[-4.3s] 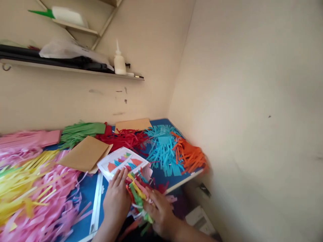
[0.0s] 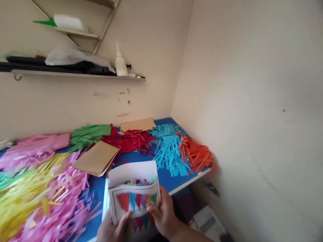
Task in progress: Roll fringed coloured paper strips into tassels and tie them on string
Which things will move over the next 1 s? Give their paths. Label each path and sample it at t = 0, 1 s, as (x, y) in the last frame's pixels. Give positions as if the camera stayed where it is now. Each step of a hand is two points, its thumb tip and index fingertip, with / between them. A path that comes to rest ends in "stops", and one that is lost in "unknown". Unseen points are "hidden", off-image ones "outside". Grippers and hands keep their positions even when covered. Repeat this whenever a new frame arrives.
white printed tassel packet: (135, 198) (138, 205)
left hand: (130, 209)/(125, 209) (120, 195)/(117, 192)
right hand: (148, 214)/(151, 192) (150, 193)/(155, 177)

